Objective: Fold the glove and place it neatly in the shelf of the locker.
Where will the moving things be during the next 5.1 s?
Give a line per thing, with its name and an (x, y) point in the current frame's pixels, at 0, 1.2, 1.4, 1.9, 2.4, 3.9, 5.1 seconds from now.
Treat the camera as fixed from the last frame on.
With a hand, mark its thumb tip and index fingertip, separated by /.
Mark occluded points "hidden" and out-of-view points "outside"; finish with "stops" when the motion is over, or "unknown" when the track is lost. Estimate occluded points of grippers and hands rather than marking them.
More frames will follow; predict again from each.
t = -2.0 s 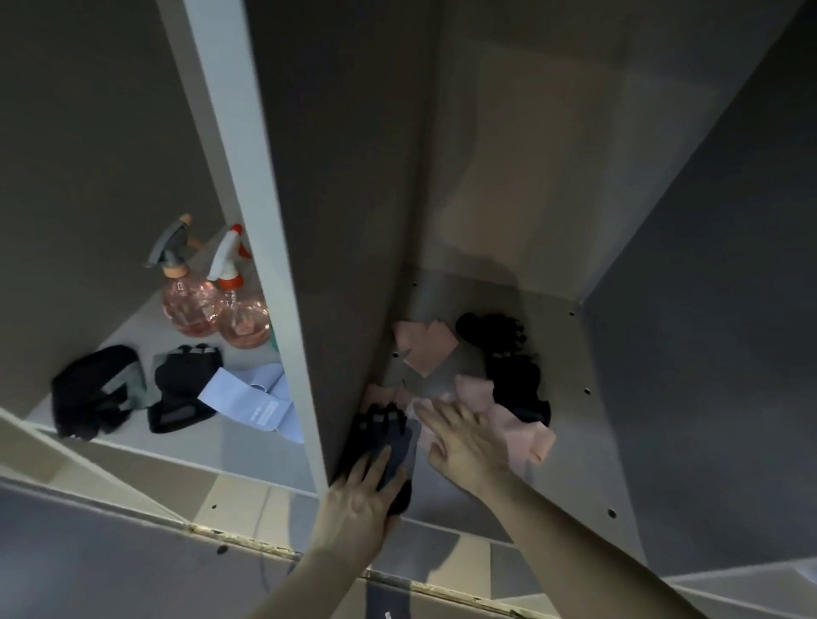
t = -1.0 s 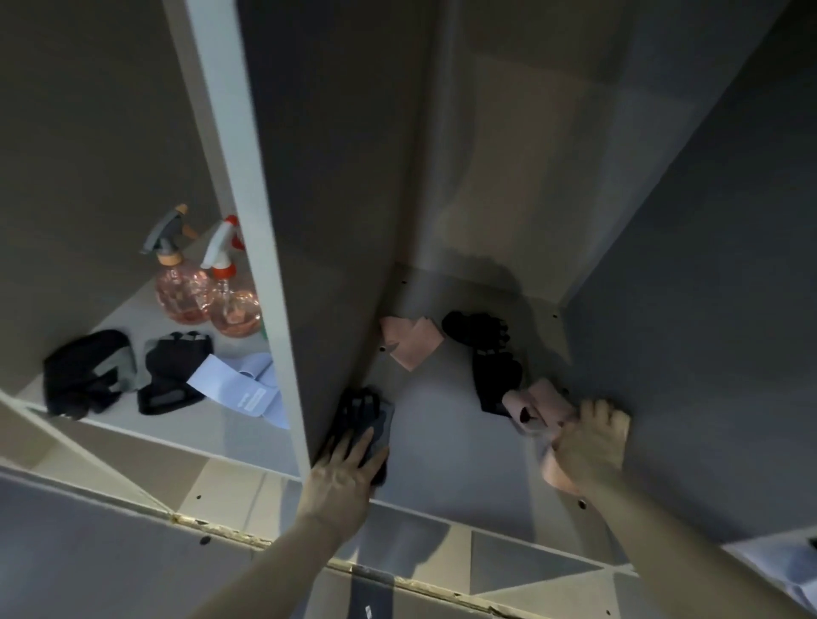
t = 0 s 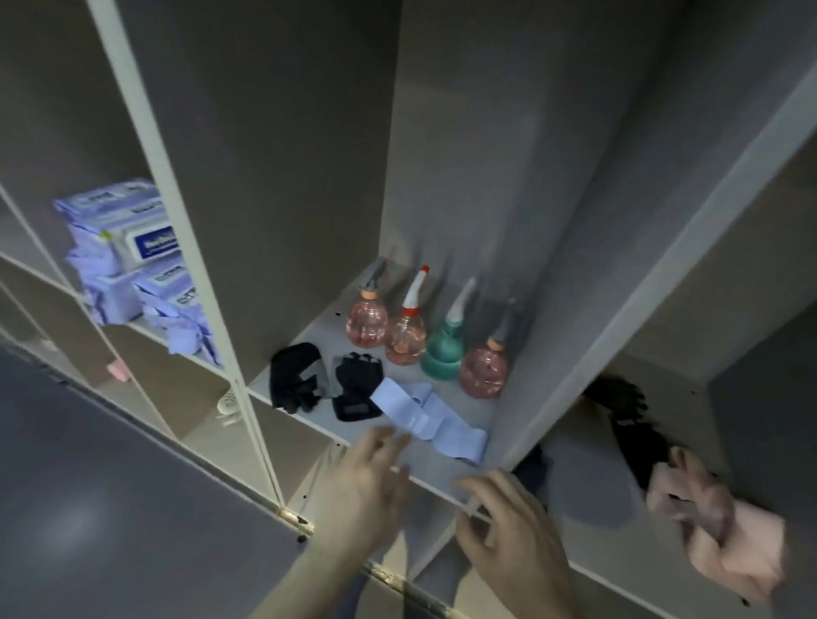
black and grey fingerless glove: (297, 376) (300, 360) (298, 357) (292, 343) (274, 338) (296, 316) hidden
black and grey fingerless glove: (357, 385) (357, 385) (357, 385) (357, 385) (357, 385) (358, 278) (363, 379)
left hand: (409, 473)/(414, 442) (268, 376)/(266, 353) (295, 370)/(285, 324) (282, 339)/(292, 329) (262, 317)/(276, 323) (270, 284)/(309, 285) (358, 347)/(369, 343)
right hand: (459, 517)/(452, 494) (310, 366)/(310, 362) (301, 339)/(293, 335) (312, 321)/(302, 307) (336, 332)/(331, 320) (355, 297)/(354, 276) (383, 349)/(379, 339)

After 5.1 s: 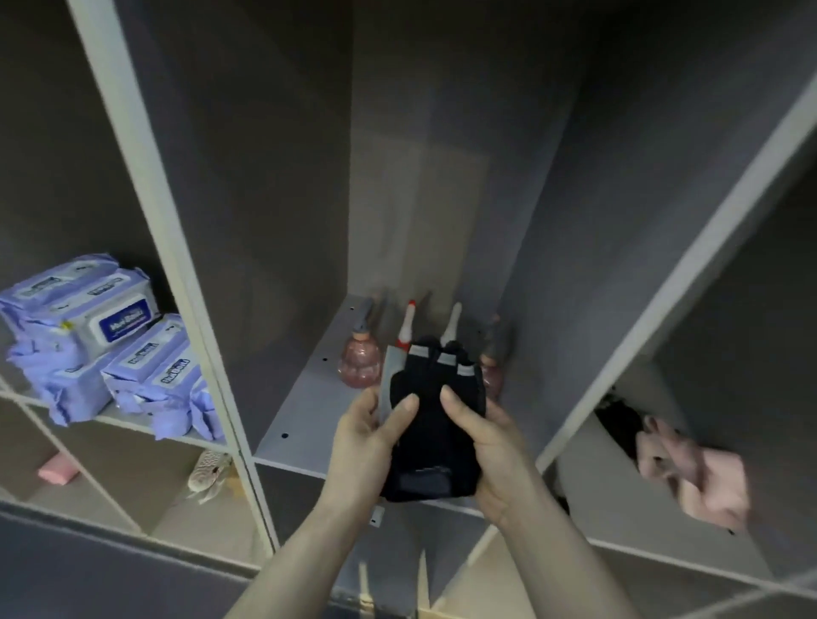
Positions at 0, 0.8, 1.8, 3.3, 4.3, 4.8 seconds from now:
black and grey fingerless glove: (431, 425) (664, 536) (605, 495) (590, 516) stops
black and grey fingerless glove: hidden (626, 426) (626, 426) (629, 418) (659, 422) (603, 390)
left hand: (416, 396)/(418, 389) (648, 558)/(615, 499) (615, 496)/(587, 463) (600, 437)/(591, 414) (651, 416)/(649, 416) (587, 383)/(582, 383)
right hand: (438, 393)/(425, 383) (671, 512)/(657, 507) (606, 510)/(606, 477) (606, 440)/(605, 433) (659, 427)/(649, 407) (592, 402)/(577, 387)

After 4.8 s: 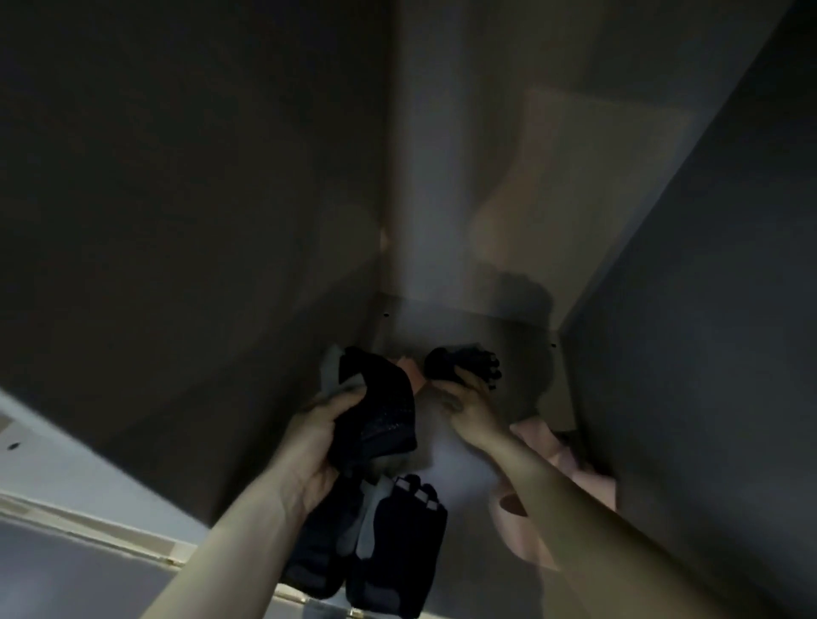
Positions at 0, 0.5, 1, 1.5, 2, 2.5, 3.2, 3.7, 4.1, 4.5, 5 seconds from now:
black and grey fingerless glove: (373, 406) (378, 420) (419, 498) (450, 591) (431, 603) (432, 556) (470, 435) (435, 463) (387, 487) (392, 425) hidden
dark grey fingerless glove: (462, 365) (465, 369) (497, 381) (475, 457) (458, 462) (431, 450) (523, 431) (511, 492) (639, 540) (423, 503) outside
left hand: (365, 391)/(373, 387) (378, 401)/(383, 398) (414, 446)/(436, 457) (433, 427)/(488, 433) (424, 439)/(474, 444) (406, 413)/(447, 422) (498, 497)/(526, 465) (452, 494)/(475, 462) (367, 461)/(403, 393) (432, 466)/(464, 408) (451, 515)/(486, 517)
right hand: (443, 398)/(431, 377) (473, 362)/(479, 349) (510, 376)/(508, 340) (506, 483)/(516, 544) (437, 521)/(462, 448) (473, 472)/(460, 446) (454, 464)/(444, 420) (549, 453)/(471, 418) (642, 456)/(598, 405) (438, 542)/(434, 411) (491, 512)/(454, 513)

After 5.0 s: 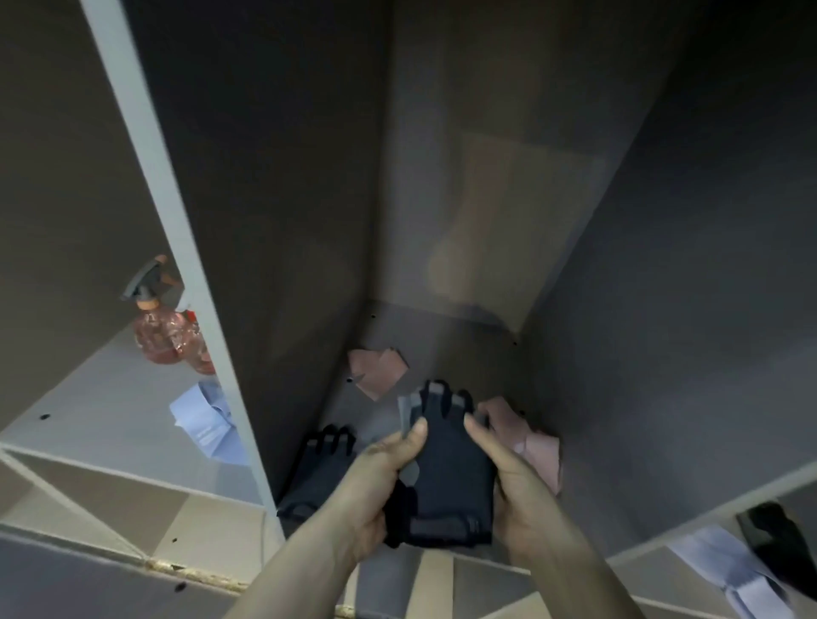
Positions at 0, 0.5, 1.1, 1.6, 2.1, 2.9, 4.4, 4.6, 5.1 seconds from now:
long pink strap: (529, 443) (529, 443) (529, 443) (498, 440) (484, 373) (472, 409) stops
dark grey fingerless glove: (447, 466) (456, 508) (456, 497) stops
black and grey fingerless glove: (781, 542) (781, 542) (781, 542) (781, 542) (781, 542) (781, 542) outside outside outside
left hand: (429, 420)/(453, 427) (423, 526)/(421, 491) (432, 544)/(443, 498) (431, 545)/(444, 511) (429, 559)/(442, 508) (400, 538)/(390, 510) (792, 572)/(774, 534) (774, 556)/(753, 523) (778, 538)/(759, 517)
right hand: (457, 421)/(431, 431) (466, 488)/(464, 482) (476, 473)/(473, 455) (506, 478)/(523, 437) (507, 376)/(500, 370) (442, 506)/(440, 479) outside/(809, 585) (796, 600)/(760, 566) outside/(810, 521)

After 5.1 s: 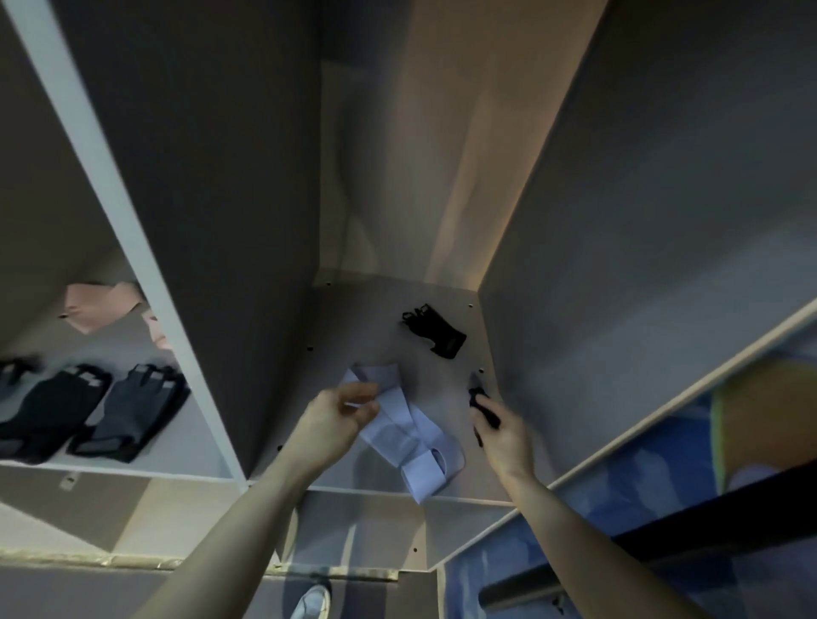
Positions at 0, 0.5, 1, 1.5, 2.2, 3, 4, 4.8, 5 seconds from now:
black and grey fingerless glove: (481, 406) (401, 383) (394, 395) (340, 338) (340, 350) (375, 338) (325, 327) hidden hidden
black and grey fingerless glove: (433, 331) (433, 331) (433, 331) (433, 331) (427, 330) (470, 311) (384, 377) (146, 484) (95, 479)
left hand: (374, 403)/(378, 389) (402, 387)/(416, 386) (391, 381)/(401, 386) (331, 316)/(338, 320) (335, 330)/(345, 329) (356, 304)/(379, 306) (354, 335)/(387, 336) (107, 483)/(123, 441) (48, 512)/(52, 433)
right hand: (477, 412)/(477, 396) (417, 398)/(425, 369) (403, 385)/(392, 381) (423, 365)/(420, 349) (434, 315)/(435, 303) (485, 294)/(490, 269) (411, 339)/(440, 299) (141, 438)/(146, 433) (108, 431)/(113, 434)

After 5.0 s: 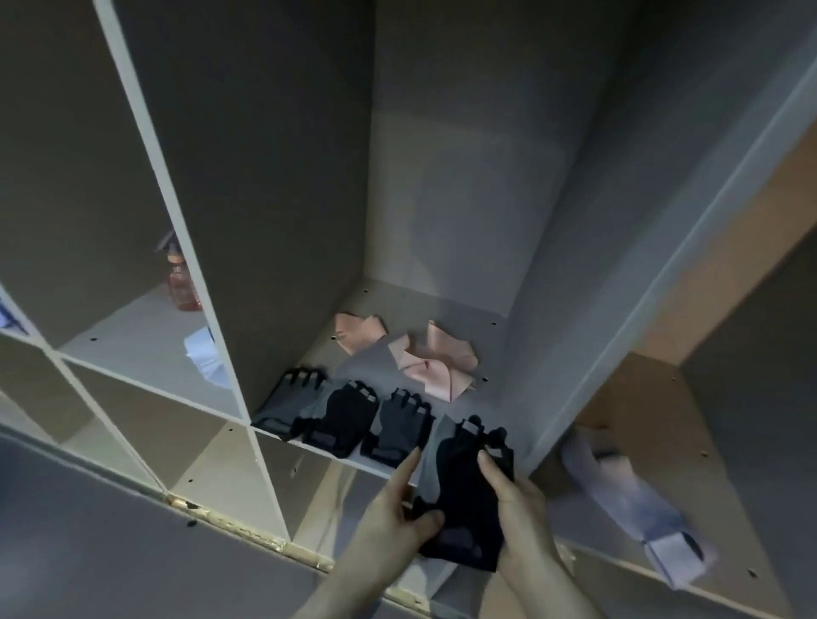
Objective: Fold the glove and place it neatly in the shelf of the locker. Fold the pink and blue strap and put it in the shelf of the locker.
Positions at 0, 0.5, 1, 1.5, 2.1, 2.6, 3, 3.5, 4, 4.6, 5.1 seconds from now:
black and grey fingerless glove: (463, 491) (454, 445) (452, 444) (454, 437) (454, 437) (454, 437) (454, 437) (454, 437) hidden hidden hidden
light blue strap: (207, 356) (207, 356) (207, 356) (207, 356) (207, 356) (207, 356) (207, 356) (207, 356) (223, 355) (99, 267) (56, 316)
left hand: (443, 510)/(426, 445) (429, 457)/(429, 413) (409, 444)/(417, 431) (385, 460)/(392, 409) (323, 445)/(343, 407) (318, 393)/(322, 364) (293, 374)/(295, 353) (100, 347)/(99, 326) (57, 340)/(57, 325) (60, 278)/(79, 237) (64, 301)/(115, 292)
right hand: (475, 453)/(471, 456) (477, 442)/(473, 423) (428, 474)/(437, 439) (433, 489)/(434, 444) (396, 498)/(390, 447) (386, 415)/(395, 378) (366, 380)/(361, 361) (154, 380)/(155, 353) (220, 410)/(214, 394) (104, 270)/(76, 265) (59, 278)/(26, 267)

